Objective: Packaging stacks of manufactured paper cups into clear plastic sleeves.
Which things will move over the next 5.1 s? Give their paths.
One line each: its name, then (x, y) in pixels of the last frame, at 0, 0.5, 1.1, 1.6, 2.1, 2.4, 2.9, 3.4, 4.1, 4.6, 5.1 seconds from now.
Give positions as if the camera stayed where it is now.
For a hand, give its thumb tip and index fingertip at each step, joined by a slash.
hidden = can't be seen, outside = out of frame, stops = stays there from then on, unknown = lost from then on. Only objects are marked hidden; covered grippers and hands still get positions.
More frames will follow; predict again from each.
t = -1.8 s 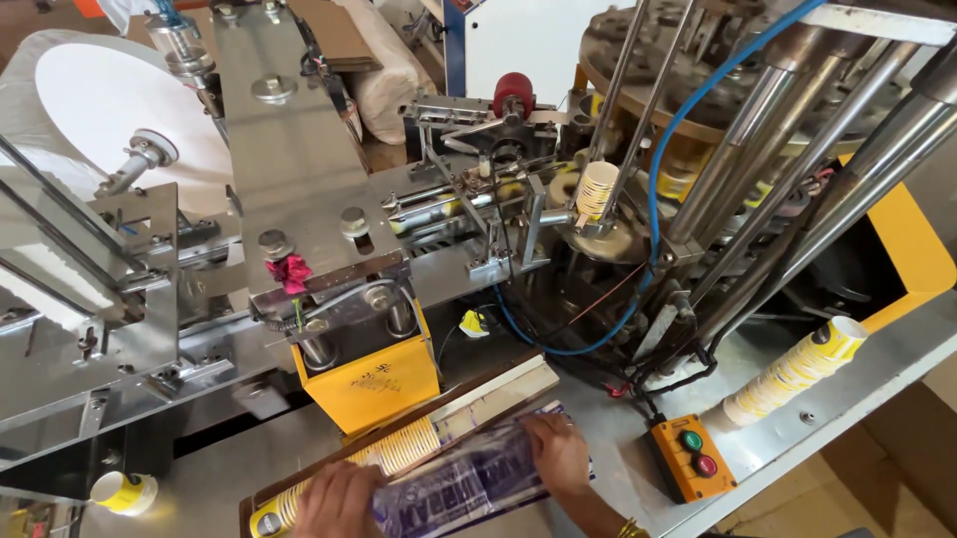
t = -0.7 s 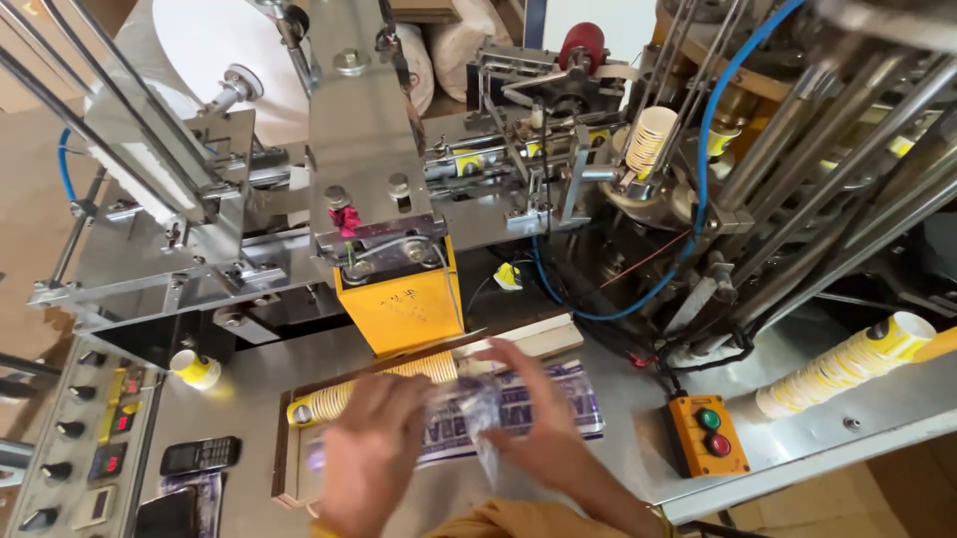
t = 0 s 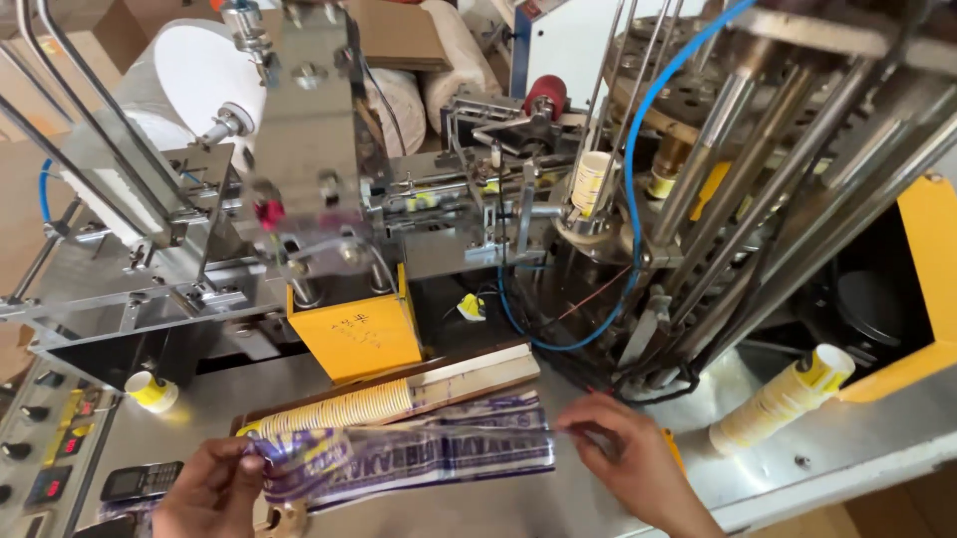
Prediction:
clear plastic sleeve with purple print: (396, 456) (453, 486) outside outside outside outside outside outside (479, 481) (448, 510) outside
long stack of yellow paper cups: (329, 415) (329, 415) (329, 415) (329, 415) (329, 415) (329, 415) (329, 415) (329, 415) (342, 394) (349, 393) (292, 450)
left hand: (260, 464)/(265, 451) (272, 506)/(268, 495) outside outside outside outside outside outside (285, 439)/(283, 396) unknown
right hand: (577, 443)/(563, 422) (616, 423)/(610, 414) (481, 505)/(469, 486) outside outside outside outside outside (466, 381)/(465, 384) (430, 385)/(430, 398) (444, 506)/(444, 505)

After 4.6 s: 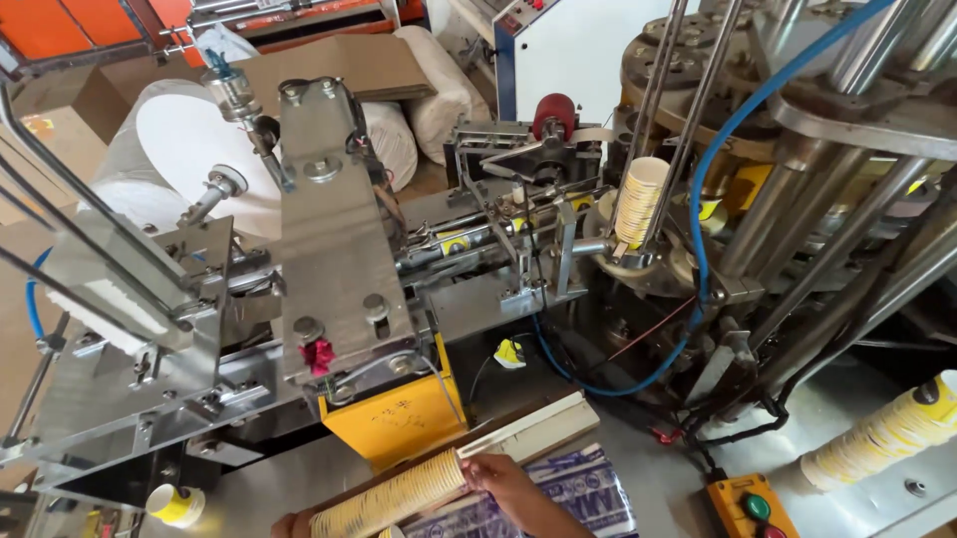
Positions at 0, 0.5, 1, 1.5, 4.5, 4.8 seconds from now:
long stack of yellow paper cups: (386, 499) outside outside hidden hidden hidden
right hand: (472, 469)/(474, 483) outside outside outside unknown

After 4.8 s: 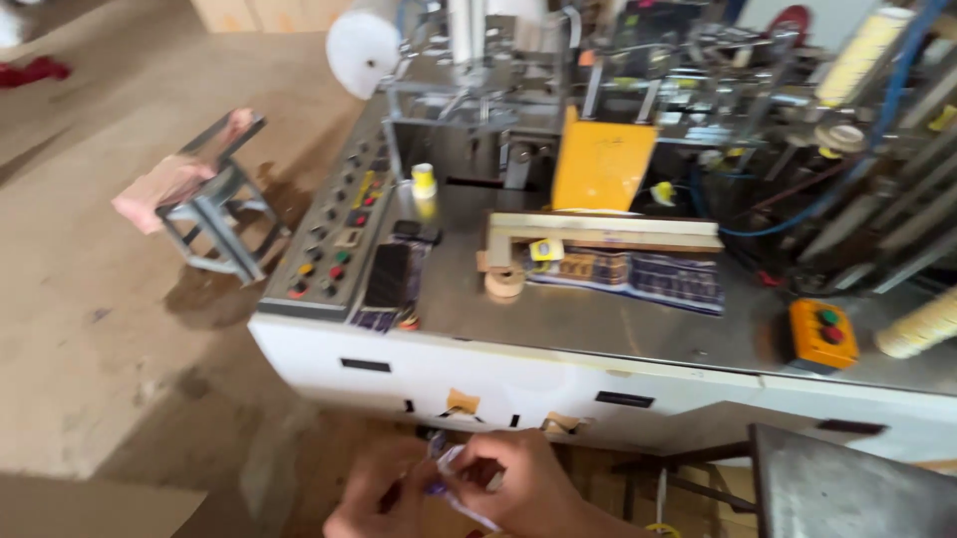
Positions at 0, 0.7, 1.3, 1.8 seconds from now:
clear plastic sleeve with purple print: (446, 478) (418, 495) (399, 525) outside
left hand: (427, 514)/(427, 500) (408, 488)/(410, 472) (434, 518)/(426, 484) outside/(26, 527)
right hand: (448, 493)/(453, 476) (432, 497)/(441, 480) (406, 526)/(436, 528) (533, 451)/(528, 445)

